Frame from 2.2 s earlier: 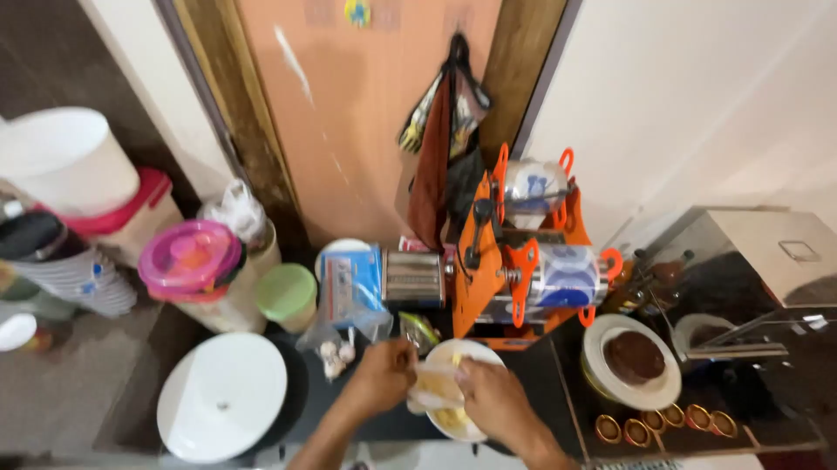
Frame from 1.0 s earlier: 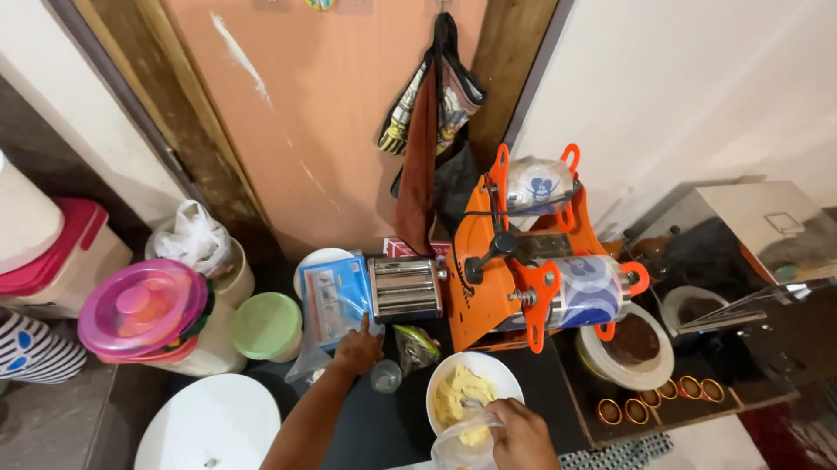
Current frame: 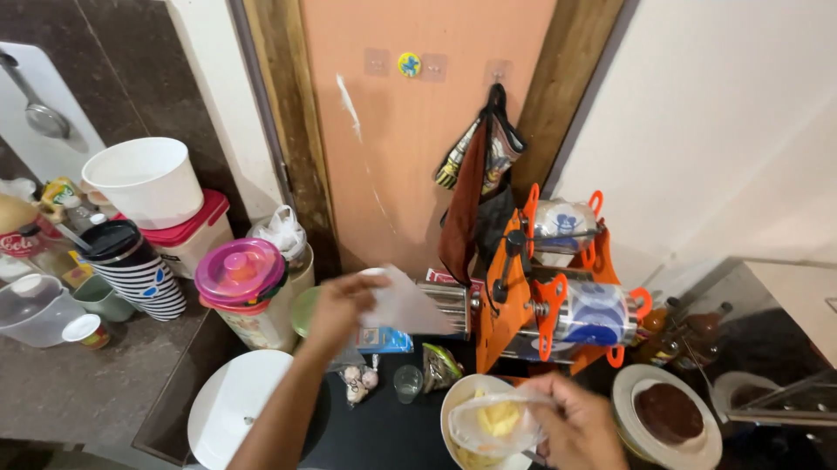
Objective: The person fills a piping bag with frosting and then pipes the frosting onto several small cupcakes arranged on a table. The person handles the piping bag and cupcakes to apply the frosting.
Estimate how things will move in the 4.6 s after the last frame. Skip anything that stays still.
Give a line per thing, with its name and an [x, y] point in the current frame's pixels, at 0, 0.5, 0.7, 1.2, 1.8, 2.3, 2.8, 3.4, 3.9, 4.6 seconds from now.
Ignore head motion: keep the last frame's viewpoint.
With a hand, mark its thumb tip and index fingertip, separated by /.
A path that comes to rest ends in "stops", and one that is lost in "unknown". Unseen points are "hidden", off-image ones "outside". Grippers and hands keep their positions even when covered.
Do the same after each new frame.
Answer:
clear piping bag with yellow frosting: [494, 420] [495, 334] [492, 335] [496, 327] [623, 416] outside outside outside outside outside
clear piping bag with nozzle: [403, 304] [475, 384] [482, 389] [497, 362] [615, 425] outside outside outside outside outside
left hand: [367, 303]/[388, 285] [456, 370]/[474, 367] [463, 378]/[483, 370] [475, 356]/[491, 344] [582, 410]/[629, 394] outside/[743, 469] outside outside outside outside
right hand: [534, 405]/[516, 401] [527, 304]/[523, 309] [524, 307]/[520, 309] [527, 298]/[517, 297] [683, 403]/[689, 398] outside outside outside outside outside

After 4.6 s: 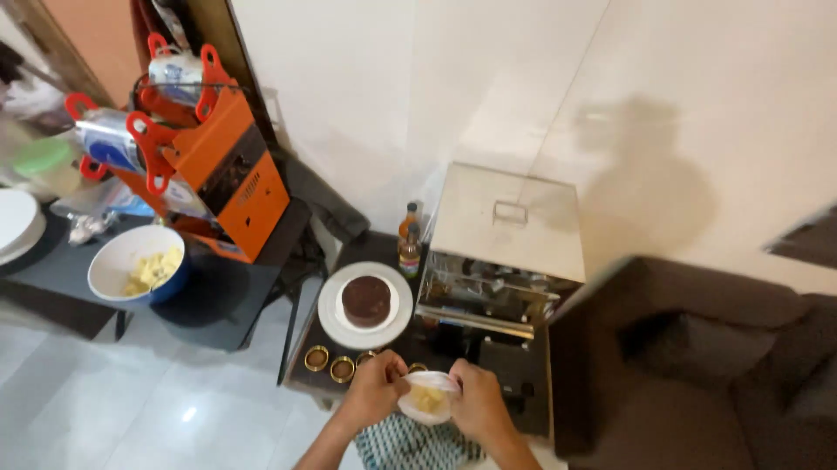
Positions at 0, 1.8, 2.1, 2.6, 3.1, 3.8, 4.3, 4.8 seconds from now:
clear piping bag with yellow frosting: [428, 397] [412, 409] [419, 436] [409, 443] [407, 460] stops
clear piping bag with nozzle: [426, 407] [405, 414] [415, 441] [406, 447] [399, 466] [409, 467] stops
left hand: [403, 379]/[403, 372] [404, 394]/[405, 386] [411, 425]/[411, 421] [387, 441]/[387, 440] [395, 447]/[402, 449] [428, 452]/[433, 446] [431, 448]/[437, 448] [431, 427]/[424, 450]
right hand: [460, 382]/[455, 381] outside [426, 437]/[434, 410] [434, 433]/[431, 424] [409, 468]/[414, 435] [404, 430]/[407, 423] [403, 448]/[409, 426] [397, 421]/[414, 418]

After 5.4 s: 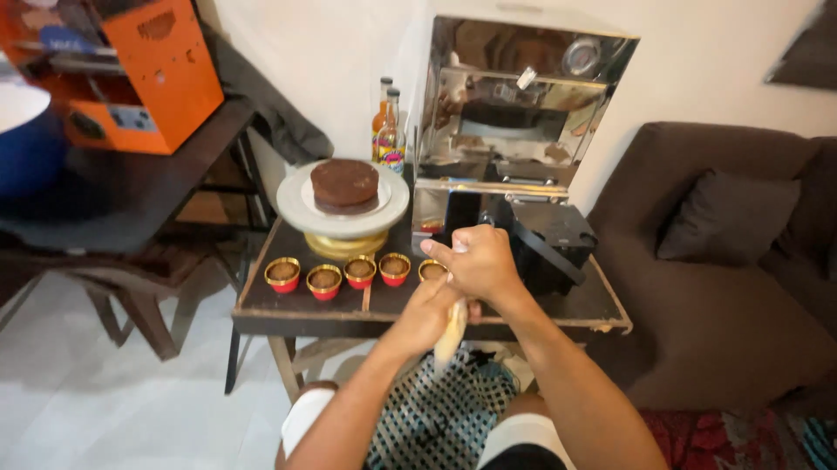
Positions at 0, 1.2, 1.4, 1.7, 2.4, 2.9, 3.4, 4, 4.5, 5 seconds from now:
clear piping bag with yellow frosting: [452, 329] [409, 306] [424, 303] [425, 301] [410, 298] [407, 281] [415, 305] [412, 305] [415, 308] [415, 315]
clear piping bag with nozzle: [447, 342] [405, 319] [421, 312] [421, 316] [405, 317] [400, 297] [410, 318] [407, 325] stops
left hand: [466, 278]/[472, 298] [423, 274]/[434, 287] [431, 269]/[440, 295] [430, 300]/[440, 313] [397, 273]/[411, 295] [397, 257]/[377, 259] [409, 273]/[413, 282] [398, 300]/[399, 317] [423, 281]/[432, 305] [431, 269]/[433, 297]
right hand: [425, 243]/[457, 260] [387, 231]/[416, 264] [393, 240]/[425, 254] [391, 235]/[426, 256] [424, 270]/[429, 239] [436, 249]/[444, 242] [392, 260]/[404, 260] [392, 240]/[401, 249] [377, 207]/[414, 240] [382, 226]/[409, 239]

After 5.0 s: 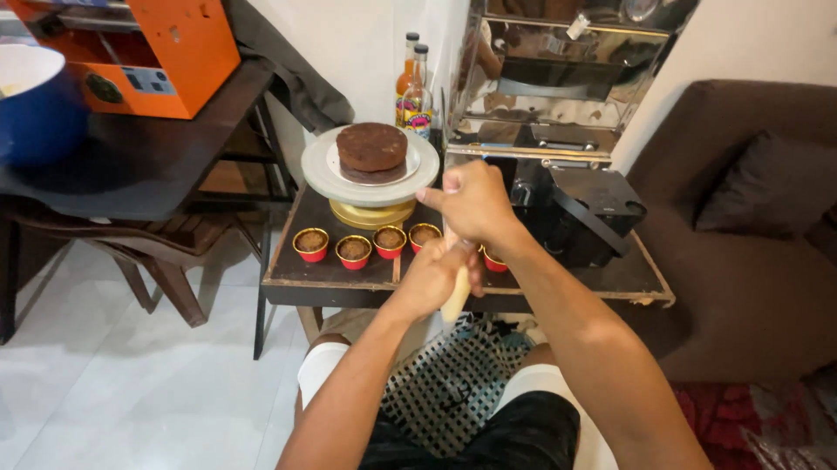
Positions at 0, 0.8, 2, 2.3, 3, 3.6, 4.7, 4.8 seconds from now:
clear piping bag with yellow frosting: [456, 287] [436, 244] [479, 246] [478, 243] [457, 242] [459, 264] [444, 265] [456, 276]
clear piping bag with nozzle: [454, 300] [453, 248] [480, 253] [479, 252] [452, 265] [456, 287] [443, 308] [454, 306]
left hand: [475, 240]/[477, 269] [457, 269]/[432, 247] [452, 313]/[465, 316] [457, 287]/[472, 279] [431, 219]/[437, 223] [481, 279]/[483, 257] [475, 256]/[469, 280] [480, 255]/[472, 280]
right hand: [421, 193]/[450, 207] [478, 269]/[480, 271] [497, 180]/[525, 195] [483, 192]/[496, 184] [490, 214]/[499, 218] [462, 235]/[474, 229] [424, 218]/[438, 216] [428, 208]/[456, 225]

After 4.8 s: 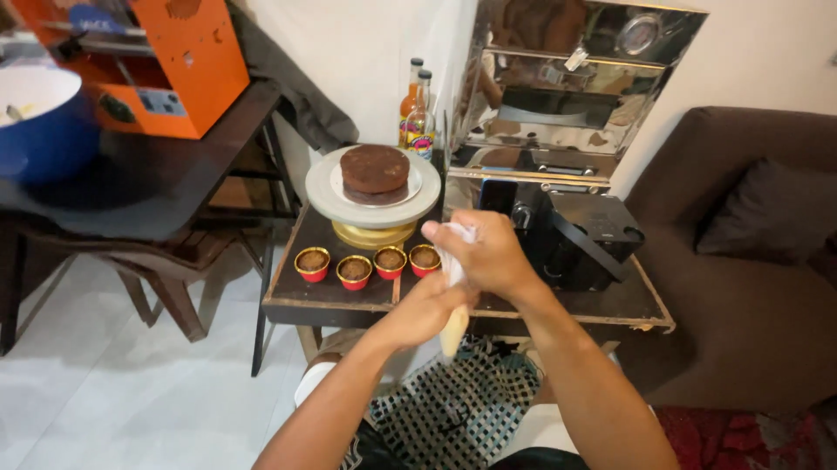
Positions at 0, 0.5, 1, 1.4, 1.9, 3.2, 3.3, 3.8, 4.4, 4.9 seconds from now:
clear piping bag with yellow frosting: [455, 300] [465, 295] [462, 263] [469, 279] [501, 229] [537, 249] [536, 245] [526, 227] [525, 223] [534, 213]
clear piping bag with nozzle: [452, 330] [470, 310] [470, 278] [468, 287] [496, 236] [532, 255] [531, 248] [519, 237] [516, 232] [531, 216]
left hand: [479, 280]/[470, 304] [461, 292]/[451, 285] [468, 262]/[457, 266] [469, 286]/[468, 274] [494, 220]/[500, 223] [520, 253]/[529, 269] [516, 246]/[523, 261] [504, 298]/[482, 300] [508, 288]/[485, 283] [513, 289]/[491, 282]
right hand: [428, 233]/[456, 249] [490, 330]/[423, 302] [454, 294]/[460, 258] [461, 314]/[452, 313] [512, 192]/[490, 217] [564, 206]/[535, 232] [555, 204]/[536, 233] [520, 195]/[522, 216] [516, 194]/[517, 224] [513, 202]/[517, 229]

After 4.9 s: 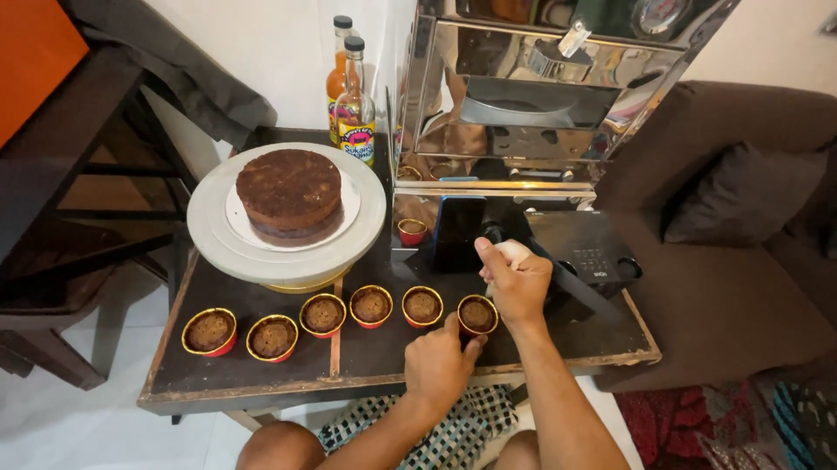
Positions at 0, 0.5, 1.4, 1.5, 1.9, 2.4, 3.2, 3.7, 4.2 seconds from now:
clear piping bag with yellow frosting: [509, 258] [536, 256] [509, 270] [508, 268] [503, 269] [498, 264] [489, 275] [489, 283] [495, 287]
clear piping bag with nozzle: [505, 262] [533, 259] [496, 286] [495, 285] [489, 288] [485, 286] [478, 295] [479, 305] [483, 310]
black box device with strap: [585, 258] [603, 257] [611, 260] stops
left hand: [481, 339]/[454, 327] [480, 340]/[453, 326] [480, 340]/[454, 330] [480, 340]/[454, 332] [480, 344]/[454, 333] [441, 262]/[469, 260] [445, 278]/[468, 272] [447, 289]/[470, 282] [454, 296]/[477, 289]
right hand: [482, 242]/[488, 279] [513, 238]/[513, 268] [501, 230]/[498, 271] [496, 230]/[496, 272] [489, 232]/[491, 273] [482, 231]/[483, 268] [477, 236]/[480, 275] [475, 245]/[479, 281] [481, 253]/[483, 282]

